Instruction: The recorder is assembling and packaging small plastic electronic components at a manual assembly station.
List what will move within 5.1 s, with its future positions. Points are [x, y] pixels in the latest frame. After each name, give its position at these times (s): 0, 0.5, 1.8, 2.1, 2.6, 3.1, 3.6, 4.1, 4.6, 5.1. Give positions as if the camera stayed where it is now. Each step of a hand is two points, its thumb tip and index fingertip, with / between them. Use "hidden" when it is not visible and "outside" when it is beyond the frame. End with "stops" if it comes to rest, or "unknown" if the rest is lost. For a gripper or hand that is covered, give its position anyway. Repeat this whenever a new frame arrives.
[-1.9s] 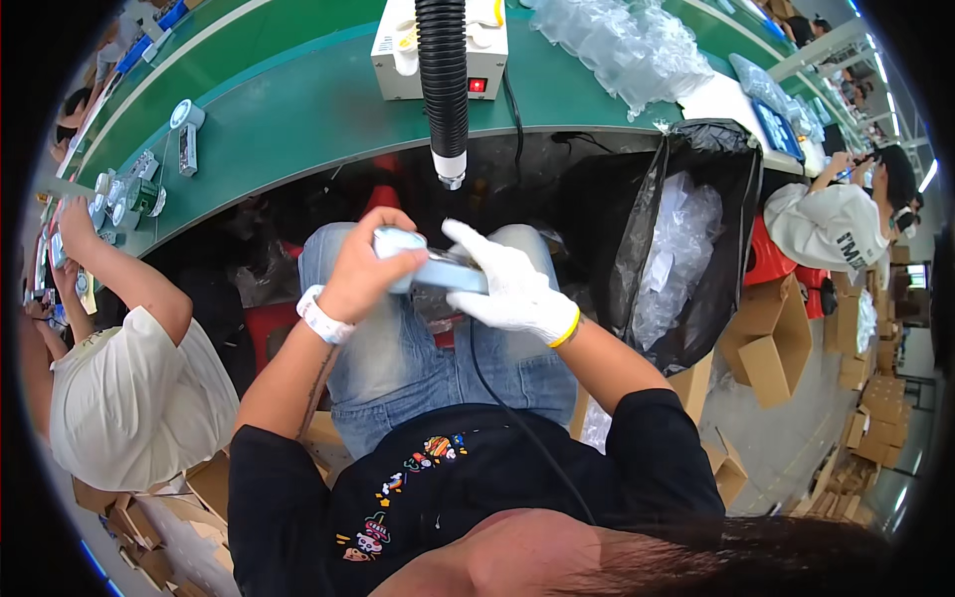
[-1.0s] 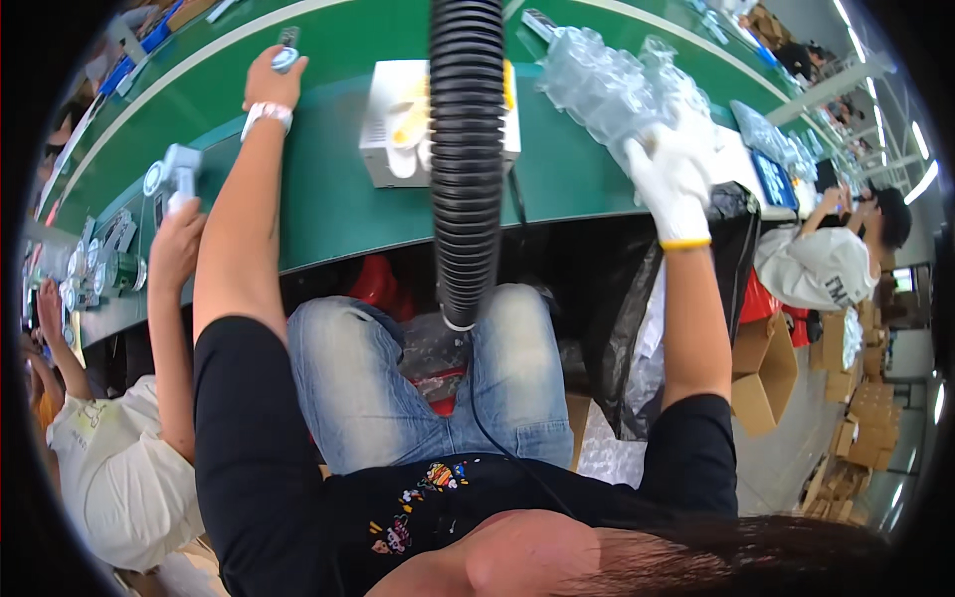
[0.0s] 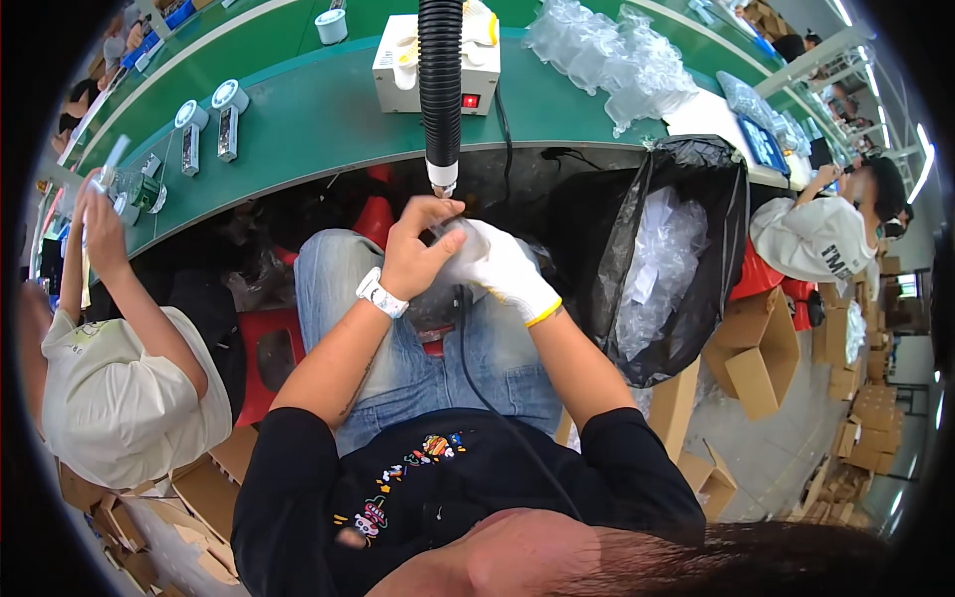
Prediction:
light blue handheld fan: [228, 116] [228, 116] [439, 233] [432, 262] [401, 223] [345, 15] [371, 9] stops
clear plastic cover: [452, 243] [453, 244] [458, 244] [441, 258] [430, 264] [347, 9] hidden hidden hidden hidden
clear plastic cover: hidden hidden hidden hidden hidden hidden [440, 231] [447, 233] [441, 251] [434, 212]
small clear plastic bag: hidden hidden hidden hidden hidden hidden [436, 234] [453, 234] [478, 209] hidden
left hand: [461, 232]/[457, 220] [435, 256]/[446, 252] [420, 224]/[396, 182] [412, 252]/[401, 224] [397, 274]/[376, 238] [360, 22]/[331, 19] [380, 213]/[416, 198] [453, 239]/[445, 209] [413, 231]/[435, 239] [207, 134]/[179, 139]
right hand: [456, 257]/[450, 236] [447, 257]/[460, 213] [448, 265]/[461, 214] [446, 289]/[445, 240] [454, 266]/[455, 231] [592, 46]/[606, 42] [433, 248]/[444, 210] [439, 249]/[439, 222] [442, 263]/[454, 230] [423, 239]/[421, 198]

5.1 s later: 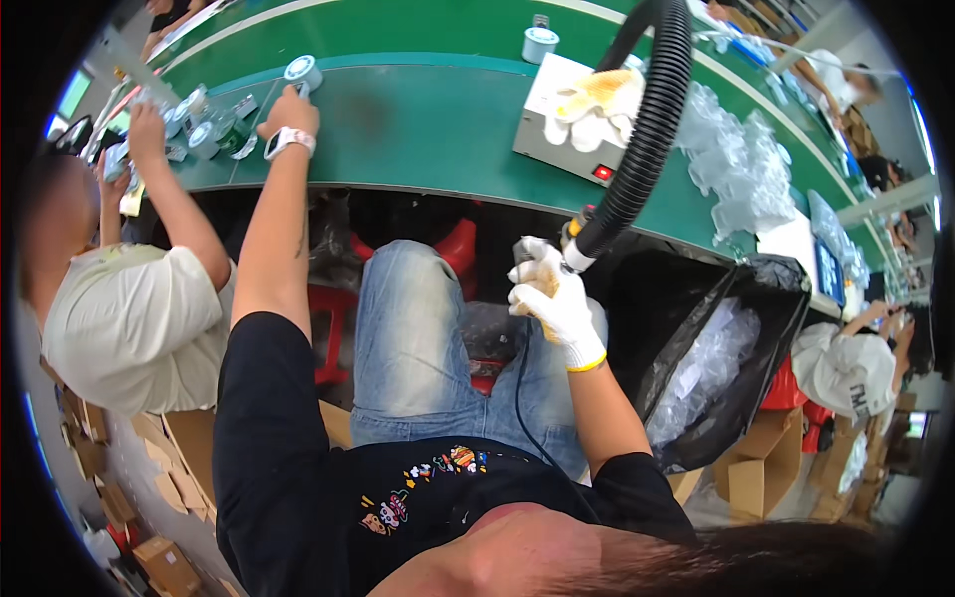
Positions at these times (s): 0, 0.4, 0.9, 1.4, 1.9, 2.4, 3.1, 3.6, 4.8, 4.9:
light blue handheld fan: [300, 79] [509, 208] [530, 281] [511, 292] [493, 376] [513, 307] [508, 296] [509, 266] [489, 295] [499, 302]
clear plastic cover: [534, 264] [533, 285] [547, 306] [540, 304] [513, 382] [537, 317] [525, 310] [554, 325] hidden hidden
left hand: [316, 94]/[285, 87] [512, 226]/[508, 204] [518, 294]/[509, 255] [487, 265]/[485, 234] [505, 383]/[512, 355] [510, 290]/[510, 260] [515, 297]/[511, 266] [507, 246]/[507, 215] [490, 298]/[498, 269] [497, 303]/[506, 270]
right hand: [517, 289]/[524, 245] [520, 316]/[545, 269] [523, 327]/[552, 282] [536, 330]/[557, 277] [503, 391]/[505, 362] [558, 273]/[498, 313] [506, 335]/[516, 310] [538, 352]/[538, 336] [711, 340]/[728, 336] [737, 244]/[756, 237]

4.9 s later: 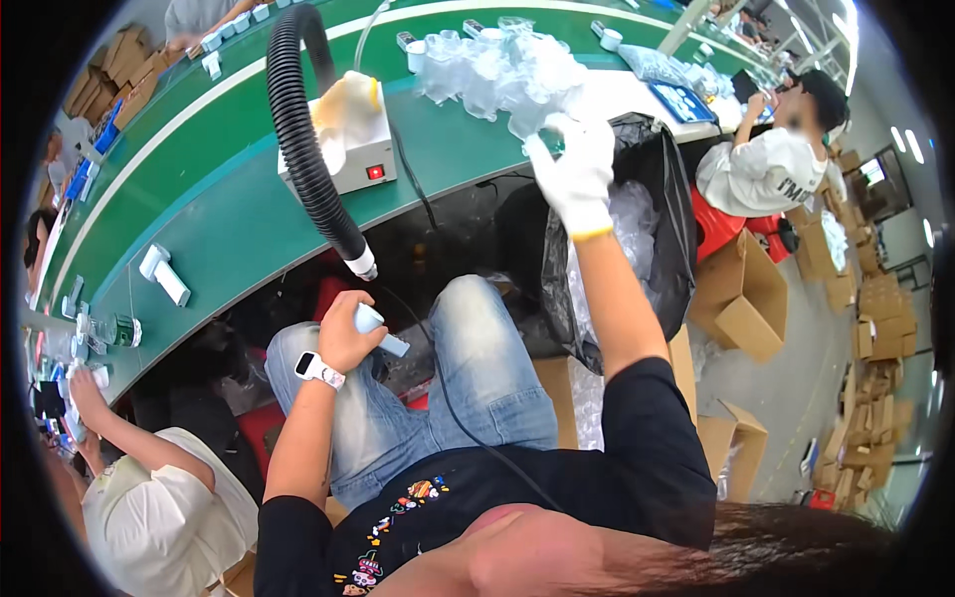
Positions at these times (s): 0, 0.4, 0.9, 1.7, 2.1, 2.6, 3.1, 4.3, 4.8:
light blue handheld fan: [379, 328] [398, 334] [389, 350] [389, 368] [313, 342] [326, 292] [362, 298] [363, 339] [419, 431]
clear plastic cover: hidden [444, 229] [384, 287] [385, 285] [398, 307] [428, 319] [397, 299] [394, 332] hidden
small clear plastic bag: hidden [437, 229] [381, 287] [500, 280] hidden hidden hidden hidden hidden
left hand: [379, 331]/[367, 300] [391, 327]/[395, 288] [387, 349]/[383, 303] [383, 365]/[387, 295] [307, 333]/[292, 302] [328, 300]/[316, 260] [355, 297]/[348, 268] [316, 319]/[343, 305] [426, 442]/[419, 413]
right hand: [539, 142]/[552, 123] [454, 235]/[457, 228] [380, 313]/[374, 281] [422, 326]/[412, 300] [405, 322]/[394, 297] [430, 301]/[404, 321] [412, 246]/[375, 279] [434, 267]/[385, 279] [447, 436]/[427, 417]

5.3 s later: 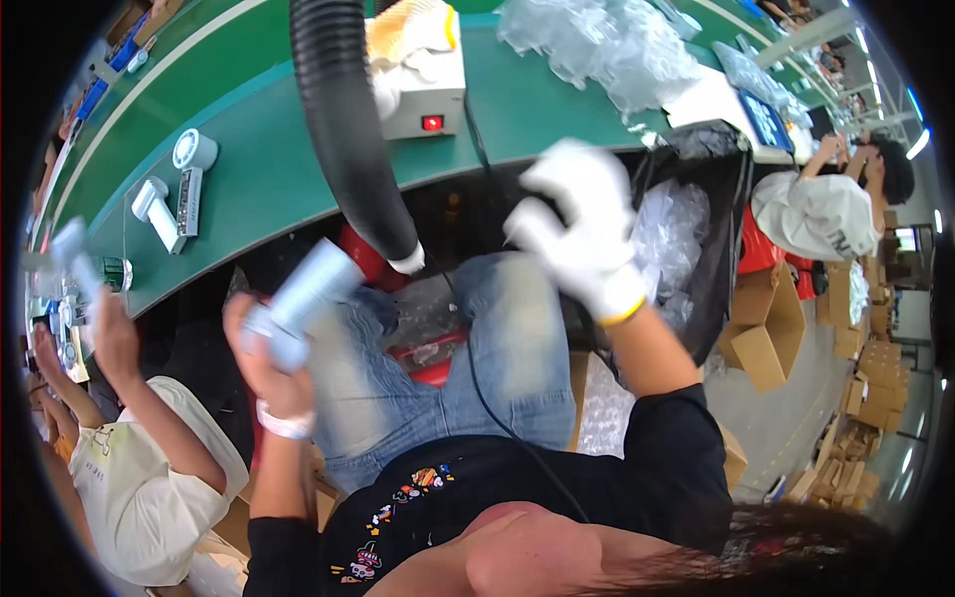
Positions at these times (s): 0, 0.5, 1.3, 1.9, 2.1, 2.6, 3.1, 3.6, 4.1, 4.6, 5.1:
light blue handheld fan: [300, 301] [281, 19] [291, 43] stops
light blue handheld fan: [191, 176] [191, 176] [191, 176] [191, 176] [191, 176] [196, 153] [378, 271] [411, 298] [375, 325] [425, 424] [249, 61]
clear plastic cover: hidden hidden [444, 291] [397, 259] [424, 279] [421, 264] [458, 307] [445, 304] [426, 324] [448, 410] [266, 39]
small clear plastic bag: hidden hidden [446, 300] [531, 287] [556, 270] hidden hidden hidden hidden hidden hidden
left hand: [278, 331]/[255, 291] [309, 32]/[267, 30] [437, 303]/[430, 272] [361, 245]/[376, 243] [382, 295]/[386, 291] [216, 162]/[177, 143] [380, 269]/[338, 223] [392, 278]/[371, 252] [339, 303]/[343, 263] [433, 444]/[423, 411] [250, 80]/[223, 76]
right hand: [520, 223]/[536, 184] [603, 86]/[614, 79] [440, 313]/[434, 273] [527, 302]/[535, 263] [463, 306]/[465, 269] [412, 310]/[413, 241] [444, 339]/[446, 283] [450, 282]/[437, 250] [440, 340]/[433, 285] [459, 423]/[445, 392] [536, 19]/outside

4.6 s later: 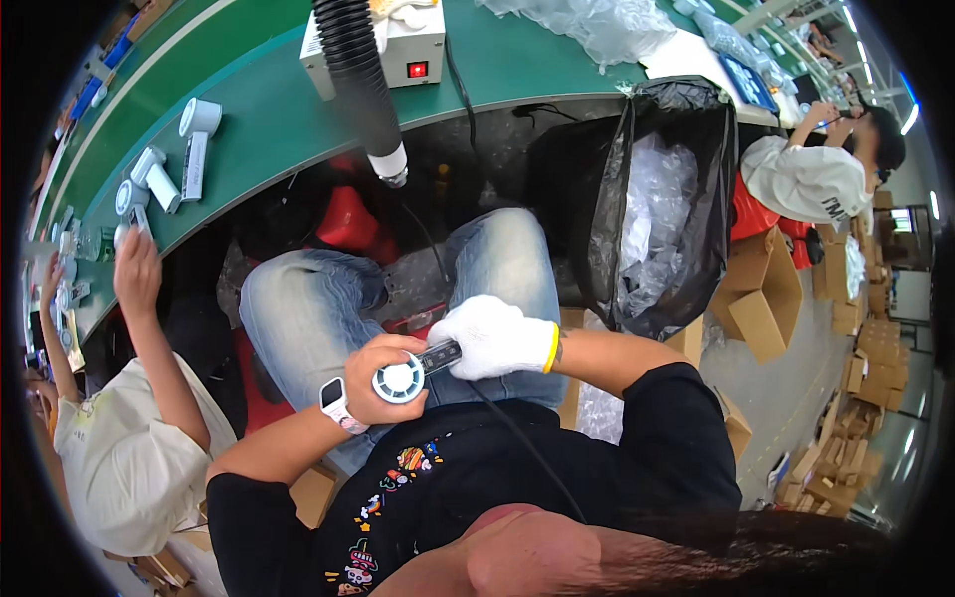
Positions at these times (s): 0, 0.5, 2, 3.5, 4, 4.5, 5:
light blue handheld fan: [415, 370] [249, 22] outside stops
light blue handheld fan: [197, 142] [197, 142] [197, 142] [350, 186] [398, 228] [364, 259] [416, 321]
clear plastic cover: [439, 357] [261, 15] hidden hidden hidden hidden hidden
clear plastic cover: hidden hidden [412, 209] [441, 240] [433, 233] [401, 244] [442, 314]
left hand: [424, 392]/[412, 352] [247, 50]/[221, 51] [409, 213]/[403, 198] [357, 175]/[363, 159] [387, 215]/[364, 182] [354, 232]/[352, 203] [432, 338]/[420, 302]
right hand: [451, 373]/[437, 342] outside [404, 235]/[403, 207] [429, 268]/[438, 201] [434, 218]/[428, 192] [422, 282]/[411, 220] [436, 336]/[429, 304]

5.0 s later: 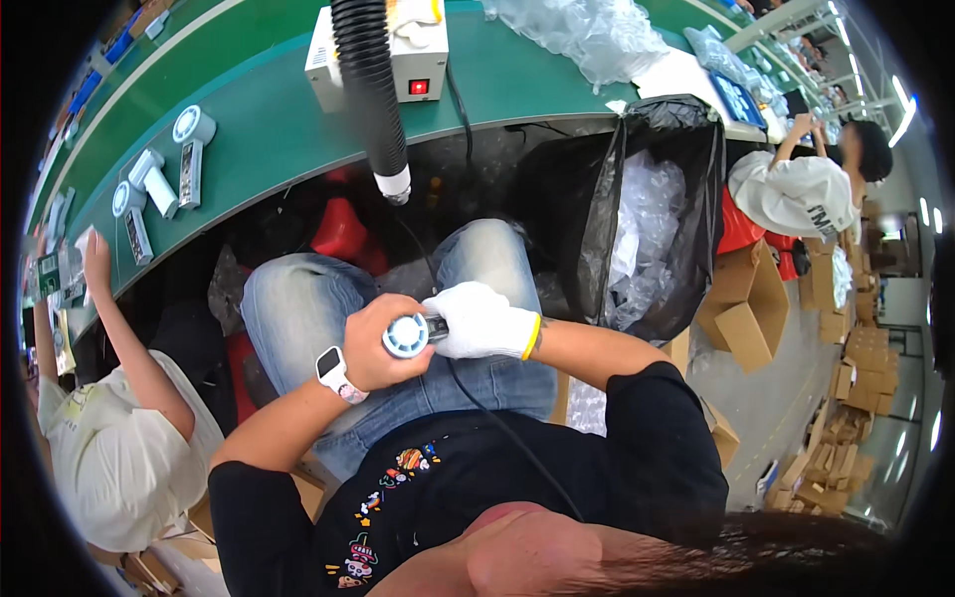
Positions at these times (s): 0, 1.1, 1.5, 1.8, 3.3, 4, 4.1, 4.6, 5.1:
light blue handheld fan: [413, 333] [268, 11] [268, 11] [268, 11] hidden hidden hidden hidden hidden
light blue handheld fan: [191, 152] [191, 152] [191, 152] [191, 152] [369, 233] [402, 363] [405, 357] [223, 67] [261, 23]
clear plastic cover: hidden [426, 220] [408, 257] [415, 209] [399, 240] [428, 346] [427, 346] [238, 46] hidden
small clear plastic bag: hidden [424, 223] [420, 287] [452, 244] hidden hidden hidden hidden hidden
left hand: [427, 349]/[415, 314] [342, 203]/[375, 192] [413, 246]/[408, 225] [391, 223]/[385, 217] [357, 218]/[334, 192] [414, 369]/[404, 343] [420, 373]/[412, 352] [221, 81]/[200, 79] [284, 128]/[282, 113]
right hand: [429, 346]/[423, 315] [418, 227]/[429, 183] [410, 269]/[414, 230] [449, 263]/[461, 229] [429, 218]/[415, 194] [426, 362]/[409, 334] [424, 362]/[415, 336] [566, 10]/outside [526, 149]/[532, 130]

